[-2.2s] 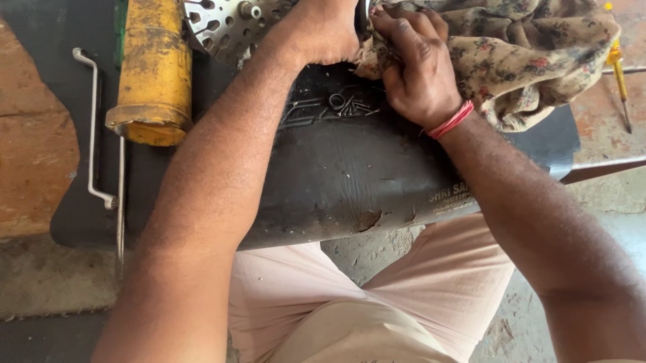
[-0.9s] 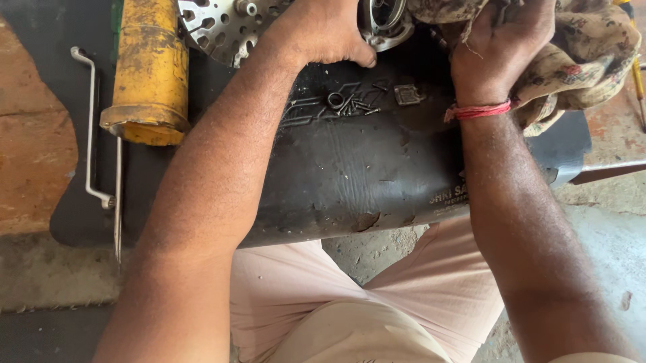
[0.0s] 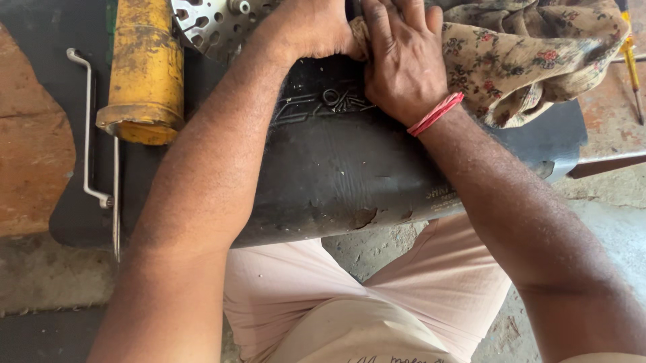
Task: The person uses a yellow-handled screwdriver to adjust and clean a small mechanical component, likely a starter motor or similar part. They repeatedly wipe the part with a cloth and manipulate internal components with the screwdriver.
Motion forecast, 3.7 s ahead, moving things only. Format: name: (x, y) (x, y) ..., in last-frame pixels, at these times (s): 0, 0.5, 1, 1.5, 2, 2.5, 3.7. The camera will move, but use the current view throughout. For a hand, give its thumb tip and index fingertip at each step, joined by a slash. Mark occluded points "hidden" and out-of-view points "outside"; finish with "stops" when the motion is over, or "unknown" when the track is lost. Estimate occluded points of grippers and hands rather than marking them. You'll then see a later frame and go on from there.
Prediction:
floral cloth rag: (525, 58) (544, 53) (521, 57) (522, 63) (527, 58) (561, 56) (561, 56)
round metal gear housing: (354, 10) (367, 17) (353, 21) (356, 16) (359, 10) (380, 28) outside
yellow-handled screwdriver: (631, 61) (631, 61) (631, 61) (631, 61) (631, 61) (628, 71) outside
left hand: (364, 56)/(346, 16) (356, 54)/(343, 20) (357, 59)/(348, 23) (361, 36)/(354, 15) (372, 59)/(360, 11) (371, 70)/(368, 7) (362, 39)/outside
right hand: (383, 54)/outside (416, 18)/(411, 18) (384, 43)/(382, 11) (375, 64)/outside (388, 58)/(387, 28) (600, 27)/(598, 21) outside

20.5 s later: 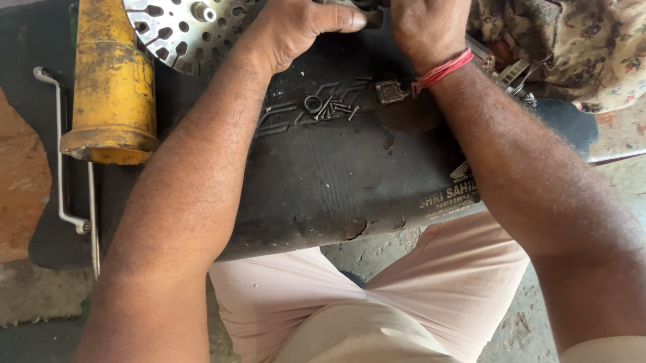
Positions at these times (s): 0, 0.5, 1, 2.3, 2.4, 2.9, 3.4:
floral cloth rag: (565, 48) (565, 48) (565, 48) (499, 34) (491, 32) (487, 36) (499, 30)
round metal gear housing: (367, 10) (362, 13) (358, 8) outside outside outside (345, 5)
left hand: (356, 23)/(358, 12) (357, 27)/(357, 17) (353, 32)/(352, 9) (356, 33)/outside (354, 31)/outside (346, 27)/(352, 5) (348, 34)/(351, 2)

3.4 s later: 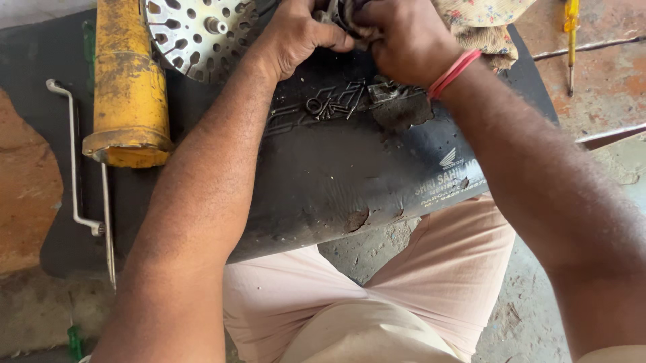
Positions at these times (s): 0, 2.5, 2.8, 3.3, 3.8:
floral cloth rag: (482, 25) (480, 41) (481, 38) (476, 40) (491, 24)
left hand: (347, 41)/(349, 14) (340, 30)/(342, 28) (339, 33)/(342, 28) (341, 32)/(342, 27) (349, 36)/(349, 16)
right hand: (374, 39)/(361, 21) (374, 27)/(376, 21) (368, 58)/(352, 18) (368, 50)/(361, 14) (364, 43)/(365, 21)

